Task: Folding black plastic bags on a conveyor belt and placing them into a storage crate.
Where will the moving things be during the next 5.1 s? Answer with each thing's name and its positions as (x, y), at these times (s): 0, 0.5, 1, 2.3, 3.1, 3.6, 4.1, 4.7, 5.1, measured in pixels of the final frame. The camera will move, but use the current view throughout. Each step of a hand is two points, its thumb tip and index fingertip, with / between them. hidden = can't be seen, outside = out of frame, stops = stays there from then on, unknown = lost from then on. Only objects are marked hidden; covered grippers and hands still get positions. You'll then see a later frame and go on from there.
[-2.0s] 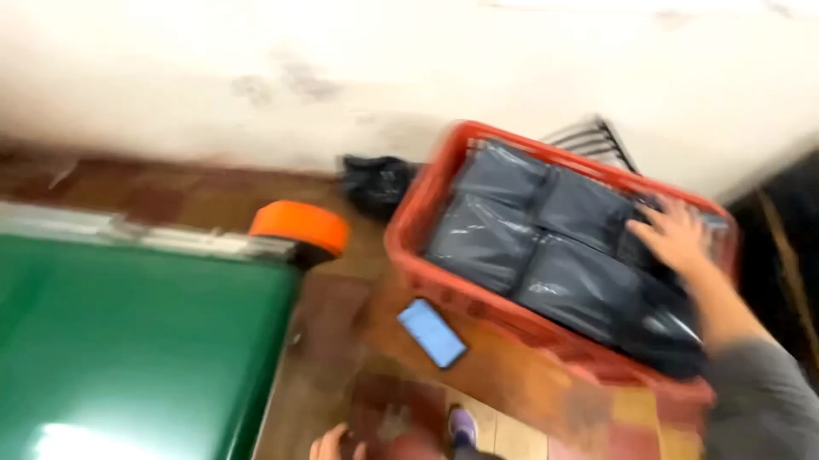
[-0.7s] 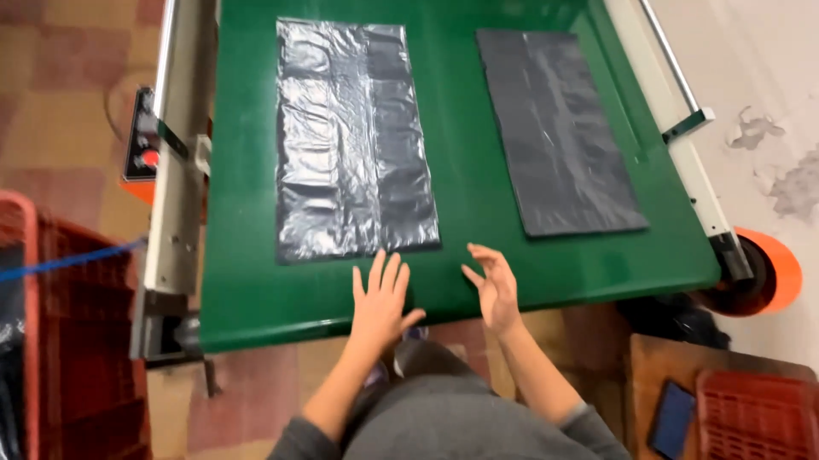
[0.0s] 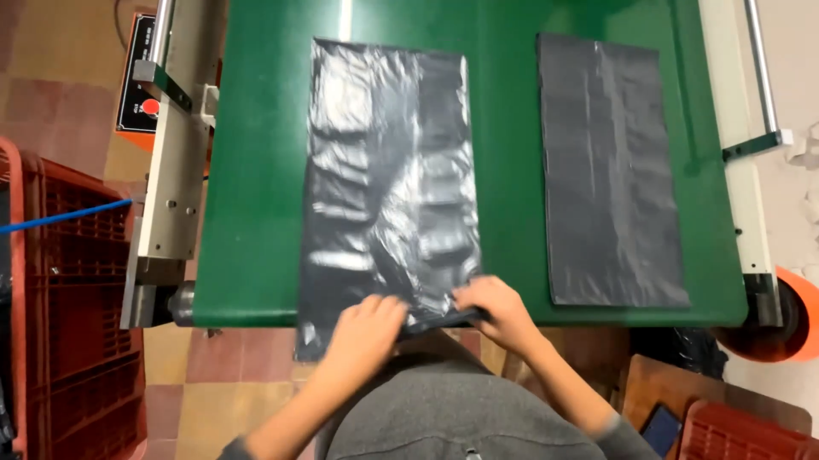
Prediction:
black plastic bag: (390, 192) (429, 173) (429, 170) (424, 216) (447, 237) (428, 218) stops
black plastic bag: (610, 172) (610, 172) (610, 172) (610, 172) (610, 172) (642, 145) (636, 149) (587, 153) (598, 134)
left hand: (397, 341)/(398, 318) (349, 124)/(346, 120) (348, 135)/(339, 125) (367, 274)/(364, 271) (454, 230)/(440, 209) (552, 268)/(557, 260) (562, 248)/(551, 244) (509, 119)/(497, 117) (545, 130)/(536, 134)
right hand: (469, 310)/(462, 301) (486, 152)/(486, 137) (451, 140)/(457, 119) (425, 274)/(416, 241) (503, 295)/(507, 270) (583, 284)/(597, 246) (671, 253)/(666, 242) (596, 114)/(599, 95) (602, 106)/(605, 92)

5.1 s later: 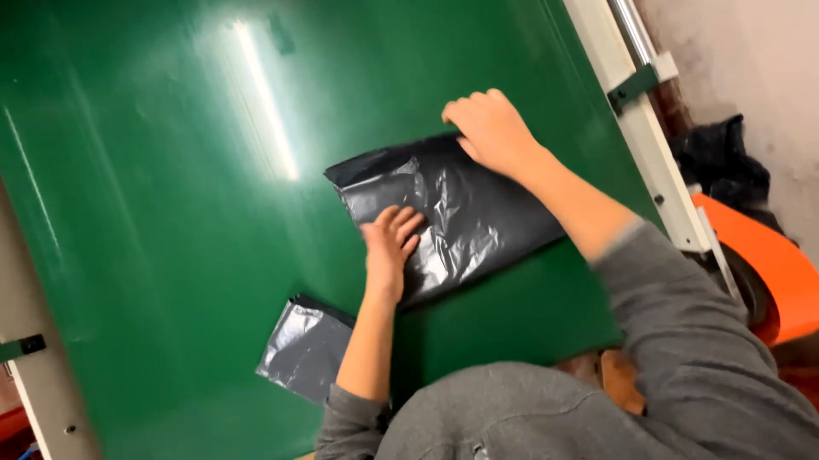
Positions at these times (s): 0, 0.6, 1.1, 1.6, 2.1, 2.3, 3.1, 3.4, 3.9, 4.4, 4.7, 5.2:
black plastic bag: (305, 350) (305, 350) (305, 350) (305, 350) (311, 312) (317, 322) hidden hidden hidden hidden hidden hidden
black plastic bag: (448, 215) (456, 245) (507, 258) (515, 321) (333, 371) (333, 381) outside outside outside stops
left hand: (387, 222)/(397, 206) (428, 310)/(411, 288) (466, 229)/(458, 250) (466, 343)/(454, 331) (306, 351)/(279, 342) (311, 356)/(281, 338) outside (527, 458)/(537, 439) outside outside outside outside
right hand: (462, 144)/(455, 130) (517, 267)/(502, 249) (524, 290)/(520, 286) (523, 312)/(537, 289) (346, 383)/(358, 351) (341, 396)/(369, 360) outside outside outside outside outside outside

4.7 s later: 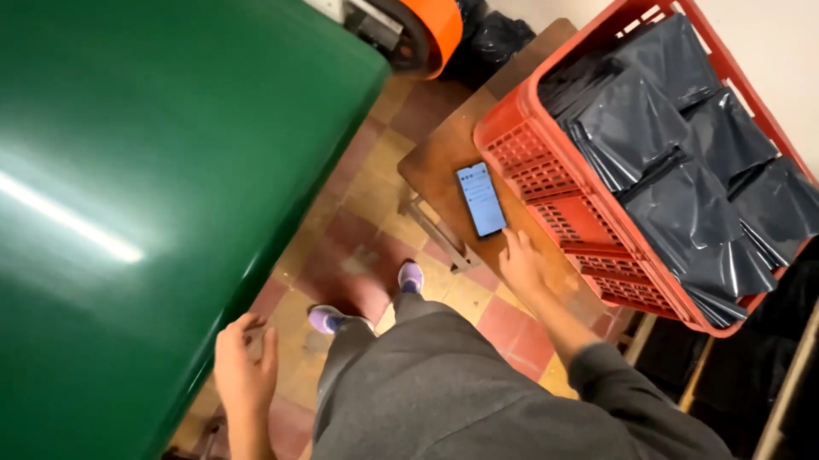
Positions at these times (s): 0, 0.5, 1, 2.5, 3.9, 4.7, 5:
black plastic bag: hidden hidden (104, 162) (37, 247) (62, 226) (145, 211) (154, 208)
left hand: (274, 329)/(257, 316) (244, 352)/(228, 340) (288, 330)/(262, 304) (14, 300)/(17, 298) (74, 290)/(44, 290) (115, 216)/(148, 235) (139, 207)/(129, 221)
right hand: (503, 246)/(504, 227) (408, 200)/(402, 179) (345, 293)/(343, 279) (317, 151)/(317, 127) (170, 201)/(155, 200) (221, 218)/(218, 217) (223, 198)/(226, 194)

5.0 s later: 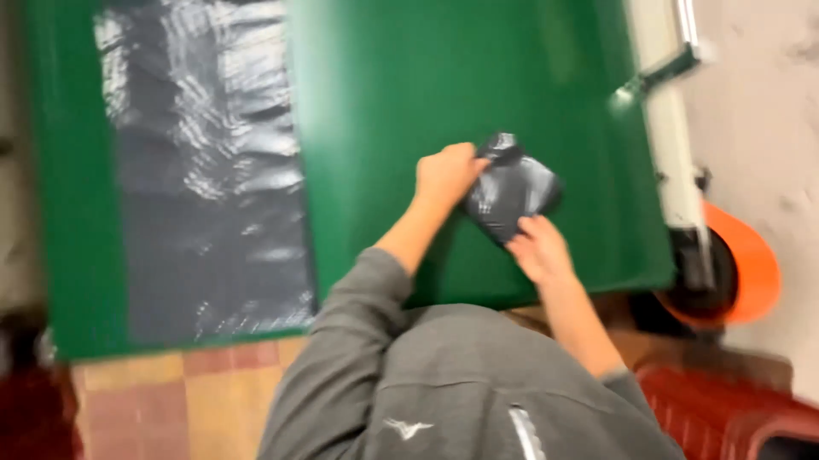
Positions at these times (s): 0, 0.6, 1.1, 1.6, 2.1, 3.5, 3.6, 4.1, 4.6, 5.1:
black plastic bag: (512, 192) (492, 218) (492, 218) (492, 218) (492, 218) (492, 218) (492, 218) (492, 218) hidden hidden
black plastic bag: (211, 172) (199, 204) (190, 232) (160, 264) (265, 208) (276, 222) (280, 227) (311, 219) (502, 206) (493, 205)
left hand: (487, 165)/(465, 160) (292, 354)/(256, 308) (265, 346)/(260, 345) (121, 336)/(125, 329) (180, 137)/(175, 133) (264, 261)/(265, 258) (256, 220)/(271, 238) (282, 211)/(265, 201) (477, 174)/(464, 167) (487, 186)/(467, 161)
right hand: (527, 221)/(530, 219) (337, 329)/(329, 273) (300, 344)/(277, 318) (300, 315)/(298, 302) (296, 136)/(295, 111) (277, 279)/(261, 257) (291, 279)/(280, 259) (332, 243)/(339, 240) (530, 216)/(576, 212) (516, 218)/(558, 204)

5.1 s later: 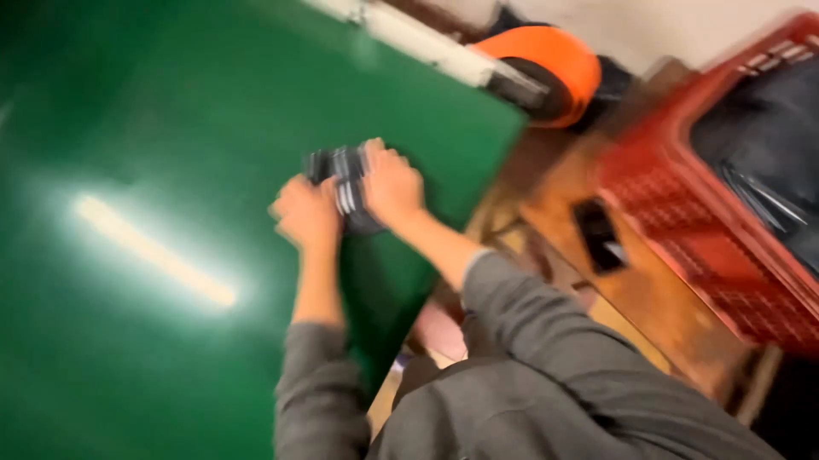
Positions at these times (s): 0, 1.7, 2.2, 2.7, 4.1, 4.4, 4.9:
black plastic bag: hidden outside outside outside (229, 398) (221, 395) (252, 366)
left hand: (332, 184)/(302, 186) (502, 308)/(485, 292) outside (373, 431)/(319, 415) (198, 374)/(187, 375) (195, 377)/(182, 381) (247, 356)/(256, 340)

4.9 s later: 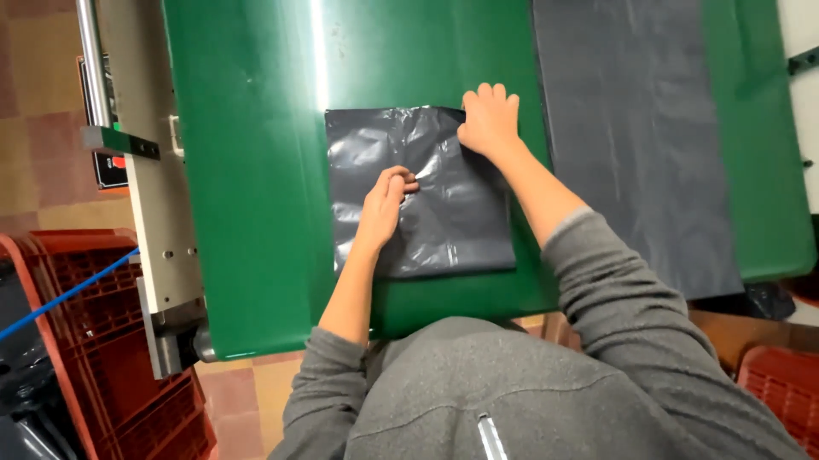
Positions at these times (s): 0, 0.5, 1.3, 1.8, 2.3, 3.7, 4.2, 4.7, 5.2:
black plastic bag: (420, 192) (412, 236) (445, 269) (462, 246) (423, 241) stops
black plastic bag: (633, 141) (633, 141) (633, 141) (633, 141) (587, 158) (569, 151) (586, 164) (622, 173) (633, 178)
left hand: (401, 176)/(409, 170) (306, 193)/(358, 190) (436, 254)/(435, 264) (439, 230)/(413, 227) (545, 304)/(558, 284) (563, 125)/(541, 108) (481, 156)/(488, 153) (573, 234)/(571, 224) (616, 172)/(594, 168)
right hand: (470, 124)/(470, 110) (483, 258)/(476, 253) (447, 314)/(431, 297) (488, 282)/(481, 271) (638, 293)/(657, 242) (595, 78)/(595, 60) (665, 178)/(665, 167) (620, 239)/(612, 212) (660, 201)/(648, 191)

